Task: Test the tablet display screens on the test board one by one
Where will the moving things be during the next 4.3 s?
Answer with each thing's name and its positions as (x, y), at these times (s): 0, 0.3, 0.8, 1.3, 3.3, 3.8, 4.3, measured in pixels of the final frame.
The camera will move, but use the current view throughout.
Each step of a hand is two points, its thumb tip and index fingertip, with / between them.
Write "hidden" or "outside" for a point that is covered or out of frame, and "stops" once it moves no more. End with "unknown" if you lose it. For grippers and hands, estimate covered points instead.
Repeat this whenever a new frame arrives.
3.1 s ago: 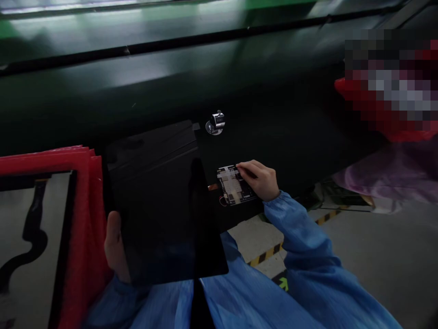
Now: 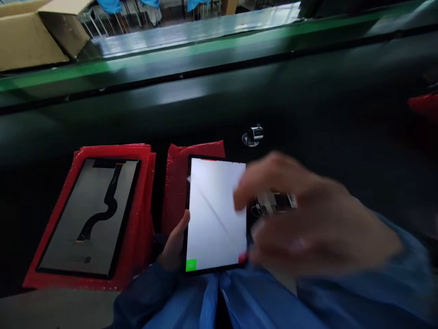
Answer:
tablet display screen: (216, 215) (222, 219) (227, 232) (227, 227) (217, 216) (215, 207) (213, 204)
clear protective film: (222, 196) (194, 189) (197, 182) (191, 187) (198, 181) (217, 204) (171, 278)
left hand: (191, 211)/(212, 213) (194, 213)/(217, 222) (181, 209)/(208, 206) (182, 205)/(208, 196) (175, 212)/(180, 212) (181, 207)/(187, 202) (177, 214)/(176, 227)
right hand: (238, 244)/(257, 241) (227, 176)/(223, 144) (255, 134)/(221, 144) (244, 143)/(224, 153) (243, 174)/(248, 150) (230, 185)/(220, 192) outside

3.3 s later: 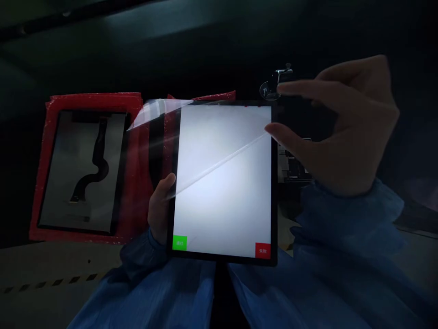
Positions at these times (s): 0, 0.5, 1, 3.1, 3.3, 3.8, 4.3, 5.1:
tablet display screen: (223, 179) (220, 170) (218, 167) (204, 170) (204, 170) (210, 152) (224, 111) (214, 165)
clear protective film: (202, 137) (226, 164) (172, 238) hidden hidden hidden hidden hidden
left hand: (174, 175)/(181, 174) (181, 170)/(188, 164) (178, 178)/(177, 190) (164, 176)/(165, 192) (165, 175)/(165, 192) unknown
right hand: (265, 124)/(280, 85) (247, 139)/(232, 148) (208, 304)/(213, 290) (299, 146)/(290, 143) (298, 145)/(288, 141) (301, 142)/(290, 141) (276, 152)/(271, 157) (240, 150)/(224, 153)

